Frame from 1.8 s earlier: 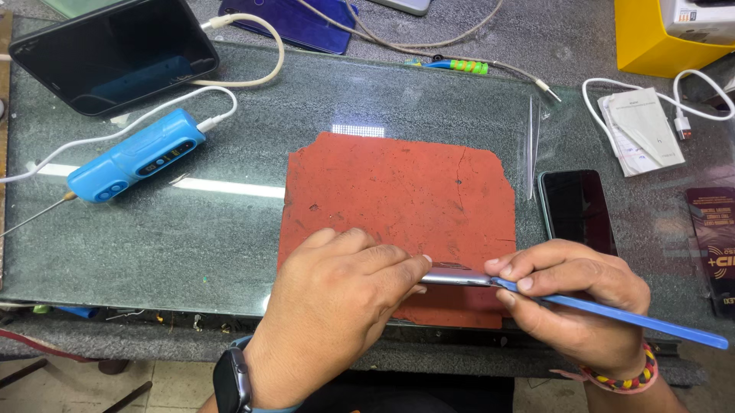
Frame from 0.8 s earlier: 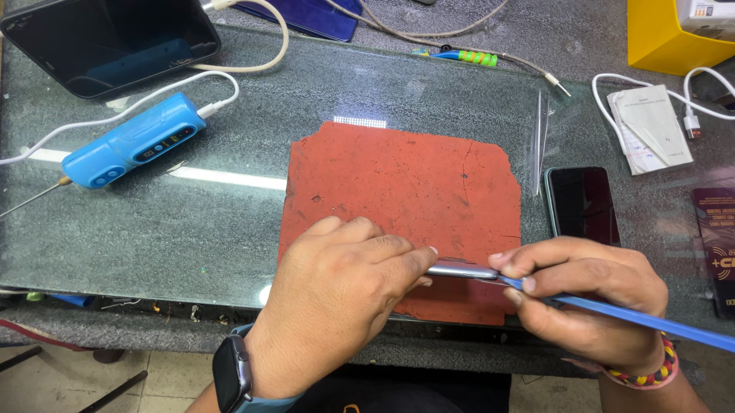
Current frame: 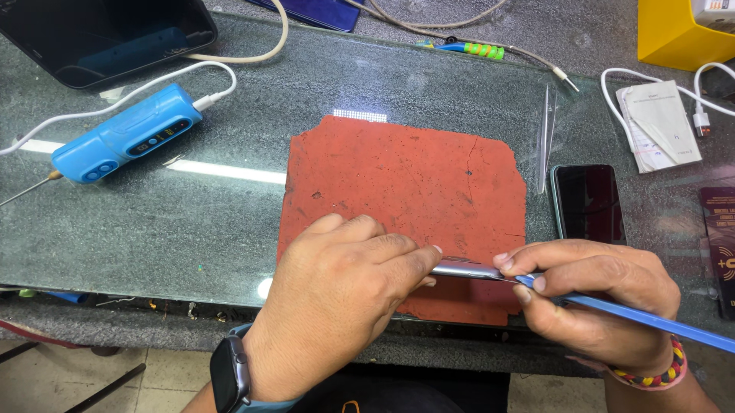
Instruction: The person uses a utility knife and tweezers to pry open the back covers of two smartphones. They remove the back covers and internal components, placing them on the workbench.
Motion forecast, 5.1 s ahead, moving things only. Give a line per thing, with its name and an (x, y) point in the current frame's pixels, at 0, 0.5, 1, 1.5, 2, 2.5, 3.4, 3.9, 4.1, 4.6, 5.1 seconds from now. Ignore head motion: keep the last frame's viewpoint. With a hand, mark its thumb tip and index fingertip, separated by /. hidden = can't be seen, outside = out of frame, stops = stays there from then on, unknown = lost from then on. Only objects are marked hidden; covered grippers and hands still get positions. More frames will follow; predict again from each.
gray smartphone with cracked screen: (444, 270) (442, 268) (442, 267) (441, 266) (443, 264) (442, 262) (440, 262) (436, 259) (437, 260) (437, 252) (438, 260)
blue utility knife: (634, 315) (629, 307) (626, 309) (623, 310) (568, 359) (584, 367) (546, 211) stops
SIM card tray: hidden hidden hidden hidden hidden hidden hidden hidden hidden (470, 230) (508, 146)
left hand: (425, 283)/(435, 256) (420, 282)/(434, 255) (418, 282)/(432, 255) (416, 279)/(430, 256) (423, 278)/(431, 255) (425, 275)/(429, 253) (426, 273)/(425, 248) (426, 267)/(422, 243) (429, 264)/(423, 236) (426, 251)/(426, 223) (424, 265)/(422, 239)
right hand: (522, 283)/(544, 285) (520, 285)/(537, 283) (515, 289)/(533, 283) (512, 296)/(522, 284) (486, 302)/(503, 292) (513, 274)/(521, 267) (484, 279)/(480, 256) (500, 264)/(477, 242) (481, 245)/(456, 232) (482, 217)/(451, 217) (517, 139)/(509, 131)

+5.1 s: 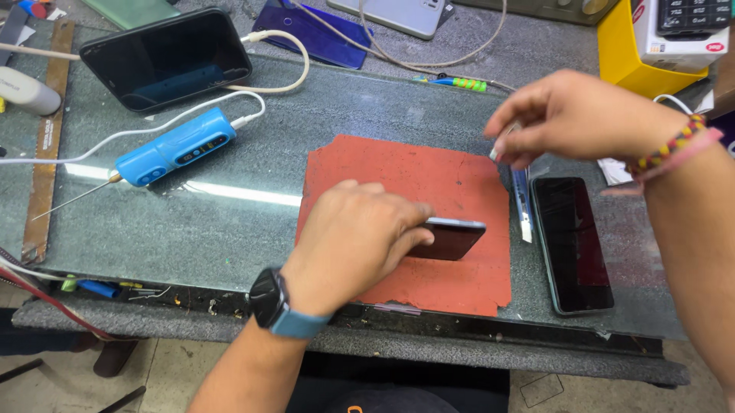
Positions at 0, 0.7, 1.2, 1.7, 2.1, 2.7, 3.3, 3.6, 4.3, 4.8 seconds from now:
gray smartphone with cracked screen: (440, 239) (443, 246) (451, 347) (378, 344) (440, 348) (450, 305) (449, 311) (442, 312) (448, 328) (455, 346)
SIM card tray: (497, 151) (544, 92) (550, 95) stops
left hand: (428, 243)/(426, 222) (431, 253)/(430, 233) (431, 313)/(445, 310) (365, 316)/(410, 313) (423, 323)/(465, 296) (458, 298)/(462, 241) (462, 303)/(450, 235) (454, 304)/(429, 236) (457, 325)/(437, 250) (461, 345)/(443, 268)
right hand: (505, 146)/(498, 141) (545, 84)/(544, 85) (580, 246)/(563, 204) (434, 370)/(438, 306) (497, 333)/(492, 296) (464, 385)/(498, 369) (476, 394)/(496, 383) (466, 390)/(487, 375) (473, 378)/(523, 383) (493, 322)/(543, 311)

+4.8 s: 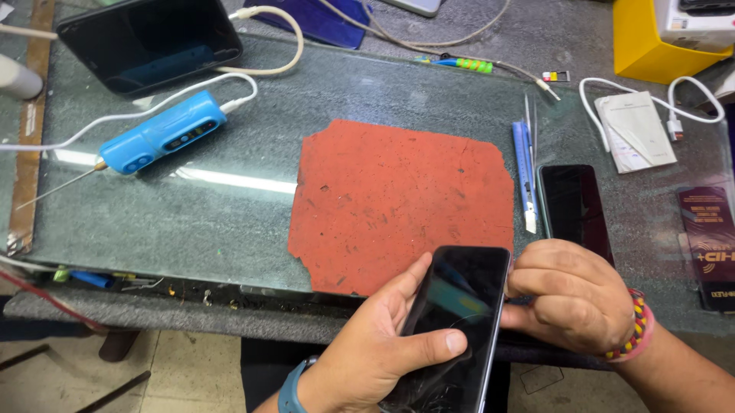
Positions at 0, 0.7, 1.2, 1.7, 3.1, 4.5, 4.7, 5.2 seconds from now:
gray smartphone with cracked screen: (452, 338) (453, 359) (457, 360) (433, 320) (459, 255) (481, 305) (470, 282) (469, 277)
blue utility knife: (524, 174) (524, 174) (524, 174) (524, 174) (648, 327) (669, 277) (620, 329) (618, 369)
left hand: (458, 339)/(441, 258) (447, 373)/(462, 292) (437, 405)/(463, 297) (438, 352)/(424, 274) (507, 280)/(465, 222) (521, 325)/(486, 285) (507, 304)/(469, 262) (509, 301)/(463, 260)
right hand: (492, 314)/(544, 304) (491, 324)/(555, 317) (527, 343)/(602, 308) (516, 210)/(546, 188) (574, 300)/(601, 278) (589, 250)/(620, 245) (605, 337)/(658, 328) (544, 325)/(597, 324)

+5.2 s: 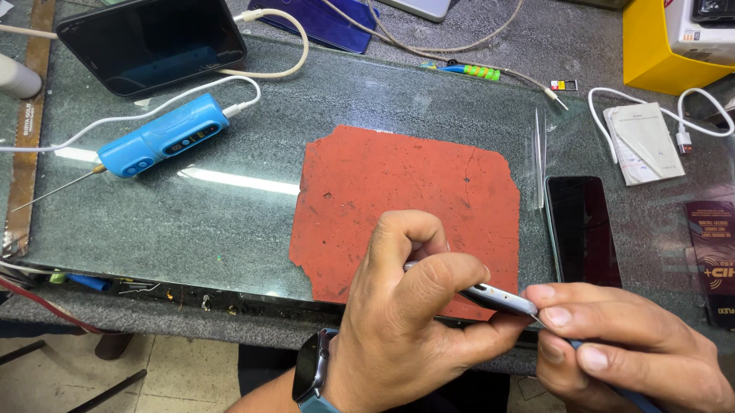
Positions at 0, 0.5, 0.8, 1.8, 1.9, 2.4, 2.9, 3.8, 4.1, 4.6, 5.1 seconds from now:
blue utility knife: (629, 395) (663, 393) (681, 392) hidden hidden hidden hidden (653, 332) (647, 309) (654, 331) (665, 364)
left hand: (516, 318)/(470, 278) (516, 320)/(486, 286) (524, 318)/(486, 281) (521, 314)/(480, 270) (520, 313)/(479, 273) (511, 312)/(471, 278) (515, 310)/(470, 280) (515, 310)/(474, 277) (518, 313)/(471, 281) (505, 313)/(478, 279) (509, 310)/(481, 268)
right hand: (551, 343)/(608, 346) (542, 325)/(579, 334) (608, 352)/(567, 318) (540, 312)/(581, 321) (532, 341)/(572, 340) (554, 326)/(573, 320) (561, 334)/(580, 326) (567, 321)/(537, 303) (602, 332)/(630, 329) (555, 348)/(560, 343) (547, 325)/(525, 309)

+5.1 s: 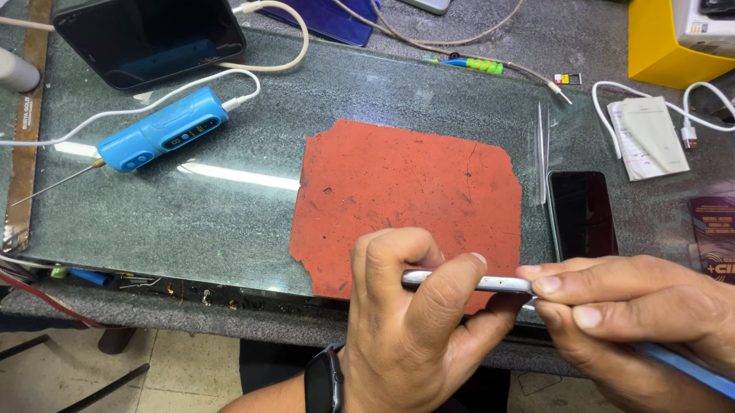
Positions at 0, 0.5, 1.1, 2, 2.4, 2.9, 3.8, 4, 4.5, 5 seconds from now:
gray smartphone with cracked screen: (473, 282) (472, 277) (433, 263) (383, 282) (379, 276) (393, 275) (464, 289) (467, 287) (480, 284) (477, 291)
blue utility knife: (672, 360) hidden hidden (505, 146) (497, 130) stops
metal tweezers: (542, 154) (542, 154) (542, 154) (542, 154) (543, 151) (619, 148) (583, 342) (581, 339) (557, 341) (574, 351)
left hand: (511, 307)/(483, 263) (505, 299)/(496, 294) (502, 288)/(470, 277) (461, 276)/(405, 294) (453, 267)/(400, 286) (472, 262)/(425, 283) (524, 284)/(507, 301) (519, 290)/(507, 306) (525, 280)/(507, 294) (501, 299)/(494, 303)
right hand: (550, 322)/(528, 306) (547, 302)/(579, 302) (509, 304)/(544, 303) (515, 188)/(534, 194) (544, 147)/(565, 135) (630, 121)/(639, 96) (590, 357)/(569, 309) (559, 319)/(533, 273) (569, 370)/(547, 317) (563, 368)/(588, 349)

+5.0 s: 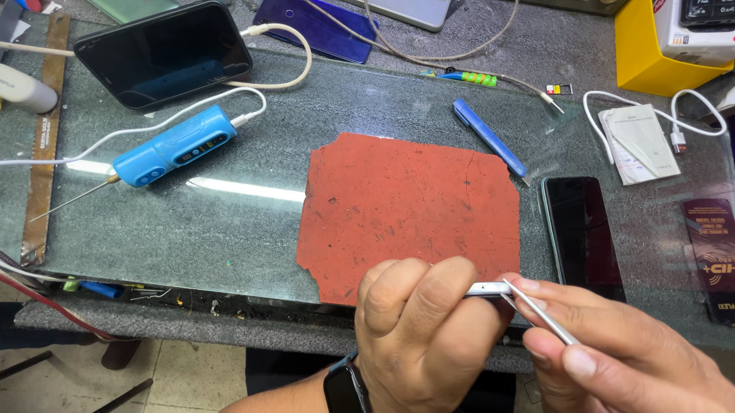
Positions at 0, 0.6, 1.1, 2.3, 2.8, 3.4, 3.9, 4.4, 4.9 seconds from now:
gray smartphone with cracked screen: (473, 289) (463, 291) (460, 291) (435, 285) (409, 289) (467, 273) (446, 280) (457, 283) (456, 287)
metal tweezers: (554, 326) (542, 346) (499, 347) (500, 346) (471, 352) (534, 337) (489, 334) (441, 345) (444, 331)
left hand: (497, 297)/(489, 299) (499, 285)/(463, 316) (484, 288)/(465, 308) (468, 292)/(463, 293) (485, 297)/(429, 300) (512, 291)/(426, 264) (519, 305)/(434, 253) (498, 294)/(449, 262) (507, 291)/(447, 264)
right hand: (558, 362)/(581, 341) (545, 366)/(570, 349) (521, 364)/(521, 352) (507, 354)/(530, 358) (494, 367)/(492, 365) (548, 347)/(572, 321) (536, 344)/(554, 319) (504, 342)/(513, 309) (505, 340)/(514, 323)

